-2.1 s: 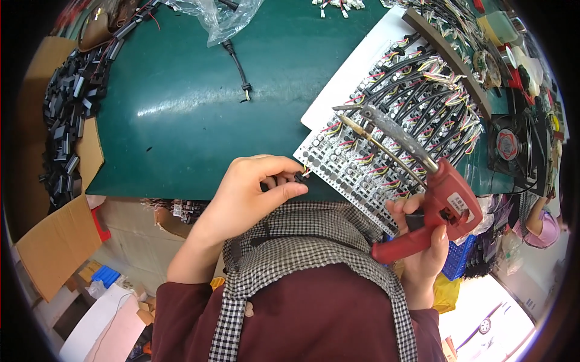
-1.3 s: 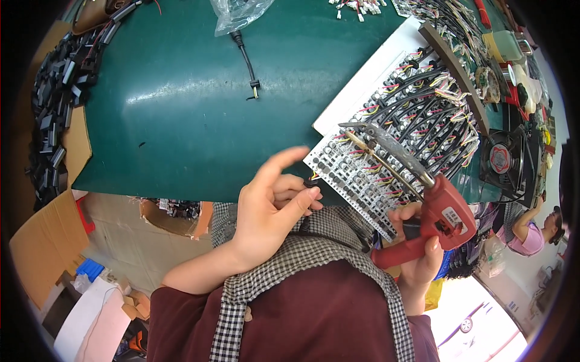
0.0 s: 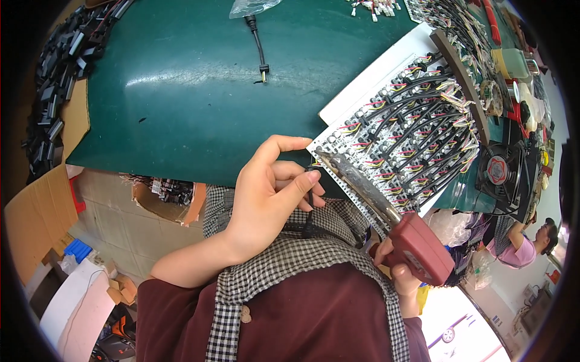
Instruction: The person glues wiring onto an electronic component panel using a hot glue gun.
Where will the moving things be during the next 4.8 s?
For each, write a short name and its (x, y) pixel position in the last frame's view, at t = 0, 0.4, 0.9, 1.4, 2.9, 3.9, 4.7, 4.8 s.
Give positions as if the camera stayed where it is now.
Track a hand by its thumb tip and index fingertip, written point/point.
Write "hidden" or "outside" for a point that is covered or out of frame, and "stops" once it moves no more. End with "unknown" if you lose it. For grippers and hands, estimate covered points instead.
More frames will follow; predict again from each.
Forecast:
red soldering gun: (408, 231) (406, 231) (403, 232) (399, 230) (427, 244) (422, 215) (419, 219) (420, 220)
short black connector cable: (310, 198) (311, 198) (311, 198) (311, 198) (303, 174) stops
short black connector cable: (259, 48) (259, 48) (259, 48) (259, 48) (259, 48) (352, 242) (354, 251) (355, 252)
left hand: (316, 171)/(309, 147) (314, 172)/(309, 146) (312, 169)/(308, 145) (312, 169)/(308, 145) (240, 61)/(260, 43) (349, 246)/(358, 236) (347, 252)/(357, 241) (347, 252)/(356, 242)
right hand: (388, 276)/(401, 213) (387, 274)/(399, 213) (381, 272)/(399, 216) (376, 272)/(395, 219) (409, 281)/(408, 232) (370, 250)/(391, 222) (362, 255)/(388, 227) (362, 255)/(388, 227)

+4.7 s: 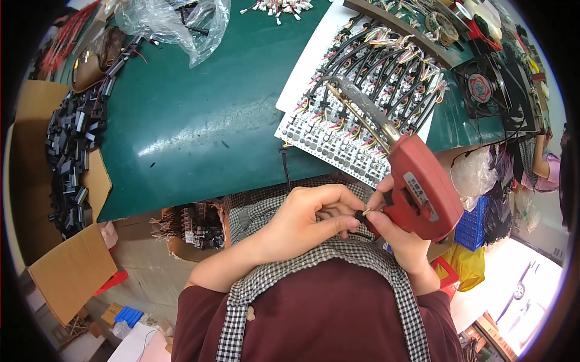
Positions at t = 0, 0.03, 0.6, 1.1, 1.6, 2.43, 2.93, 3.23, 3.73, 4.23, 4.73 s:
red soldering gun: (408, 160) (409, 161) (396, 149) (399, 143) (412, 201) (397, 218) (400, 215) (401, 214) (398, 216) (398, 217) (403, 214)
short black connector cable: (359, 217) (360, 217) (347, 208) (341, 218) (289, 206) (287, 174) (285, 173) hidden hidden hidden hidden
left hand: (353, 220)/(359, 208) (353, 220)/(359, 208) (344, 214)/(349, 199) (334, 219)/(347, 202) (281, 180)/(294, 158) (284, 181)/(297, 158) stops
right hand: (368, 218)/(381, 181) (368, 218)/(381, 181) (364, 207)/(375, 171) (366, 208)/(373, 172) (398, 247)/(399, 188) (380, 256)/(393, 206) (385, 259)/(401, 201) (388, 251)/(399, 198) (384, 255)/(400, 202) (381, 261)/(397, 200) (384, 259)/(405, 198)

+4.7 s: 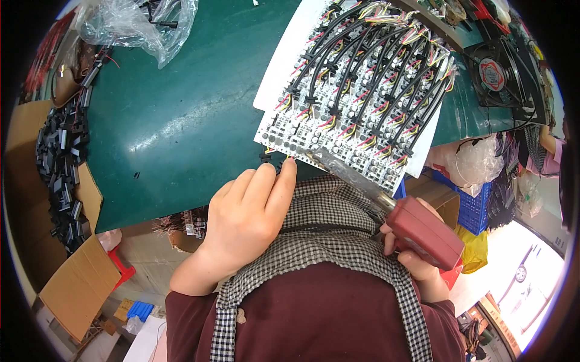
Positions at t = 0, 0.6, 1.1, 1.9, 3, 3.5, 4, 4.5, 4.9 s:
red soldering gun: (404, 214) (409, 211) (406, 212) (405, 211) (426, 213) (422, 214) (424, 211) (421, 214) (412, 220)
short black connector cable: hidden hidden hidden (290, 191) (288, 169) (287, 173) (288, 206) (292, 177) (293, 165)
left hand: (273, 187)/(286, 162) (268, 189)/(284, 161) (269, 186)/(286, 160) (273, 188)/(289, 162) (278, 187)/(294, 162) (283, 184)/(296, 164) (290, 175)/(292, 160) (291, 179)/(293, 162) (281, 184)/(293, 168)
right hand: (383, 262)/(407, 195) (395, 256)/(406, 196) (392, 254)/(404, 195) (391, 256)/(405, 196) (421, 266)/(420, 191) (415, 265)/(419, 193) (417, 259)/(419, 191) (413, 264)/(417, 193) (403, 266)/(415, 200)

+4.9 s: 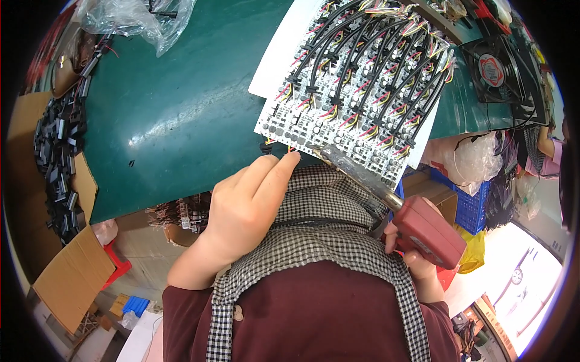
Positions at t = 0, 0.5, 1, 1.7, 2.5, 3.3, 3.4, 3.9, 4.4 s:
red soldering gun: (411, 214) (402, 214) (420, 207) (428, 135) (441, 156) (442, 182) (434, 187) (412, 193) (414, 194)
short black connector cable: (289, 153) (285, 158) (285, 156) (285, 177) (285, 199) (273, 202) (271, 200) (275, 196) (275, 194)
left hand: (276, 173)/(289, 156) (280, 182)/(292, 153) (278, 181)/(292, 152) (286, 145)/(277, 150) (279, 184)/(293, 166) (283, 164)/(287, 154) (285, 164)/(285, 154) (291, 164)/(283, 157) (291, 163)/(282, 155)
right hand: (400, 261)/(413, 193) (384, 265)/(407, 193) (411, 260)/(417, 187) (437, 189)/(403, 139) (453, 212)/(412, 170) (443, 242)/(421, 176) (438, 248)/(421, 174) (407, 245)/(411, 174) (406, 244)/(411, 176)

